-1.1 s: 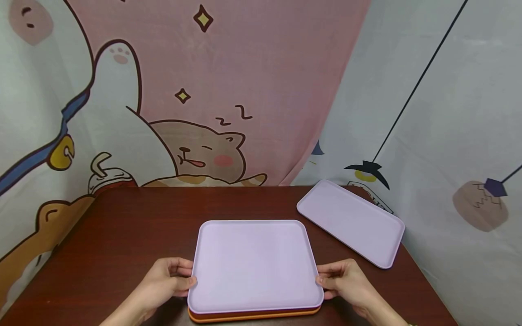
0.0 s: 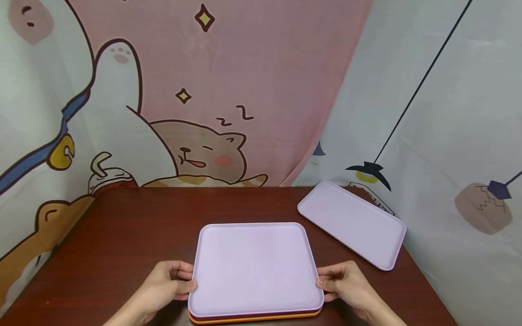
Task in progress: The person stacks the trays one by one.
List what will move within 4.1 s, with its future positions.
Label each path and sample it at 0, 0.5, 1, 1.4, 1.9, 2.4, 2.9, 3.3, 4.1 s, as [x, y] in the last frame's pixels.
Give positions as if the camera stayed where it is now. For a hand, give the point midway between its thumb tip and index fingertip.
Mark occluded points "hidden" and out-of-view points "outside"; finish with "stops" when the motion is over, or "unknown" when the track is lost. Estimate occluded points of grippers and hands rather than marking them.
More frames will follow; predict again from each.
lavender rectangular tray: [254, 269] [255, 268] [256, 268] [256, 267] [260, 265] [266, 254] stops
left hand: [201, 280] [202, 281] [201, 280] [200, 281] [200, 272] [228, 226] [281, 208] [305, 201] [302, 206]
right hand: [320, 279] [321, 280] [321, 282] [320, 282] [324, 279] [358, 254] [402, 251] [404, 256] [398, 254]

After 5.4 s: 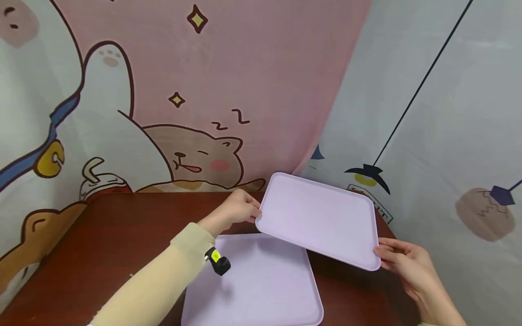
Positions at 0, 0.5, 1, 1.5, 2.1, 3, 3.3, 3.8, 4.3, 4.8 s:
lavender rectangular tray: [319, 219] [302, 218] [287, 222] [270, 231] [255, 244] [252, 257] [253, 261] [252, 268] [253, 271] [253, 273]
left hand: [268, 213] [247, 219] [229, 230] [211, 248] [197, 265] [193, 280] [193, 286] [195, 293] [194, 296] [195, 298]
right hand: [378, 246] [367, 240] [354, 239] [338, 242] [325, 250] [321, 263] [322, 269] [321, 275] [322, 279] [323, 281]

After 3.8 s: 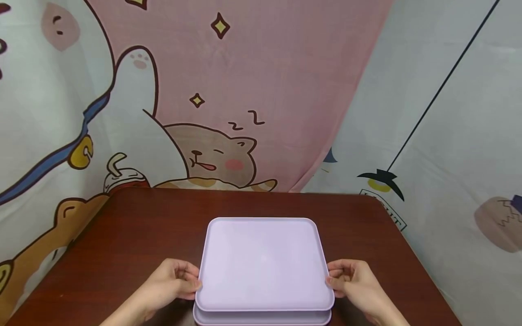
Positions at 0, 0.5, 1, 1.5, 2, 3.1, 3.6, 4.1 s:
lavender rectangular tray: [263, 264] [264, 266] [264, 269] [263, 271] [262, 273] [262, 276] [261, 277] hidden
left hand: [207, 284] [206, 287] [207, 290] [206, 291] [205, 294] stops
right hand: [331, 276] [331, 279] [332, 281] [331, 284] [331, 286] [331, 291] [331, 291] unknown

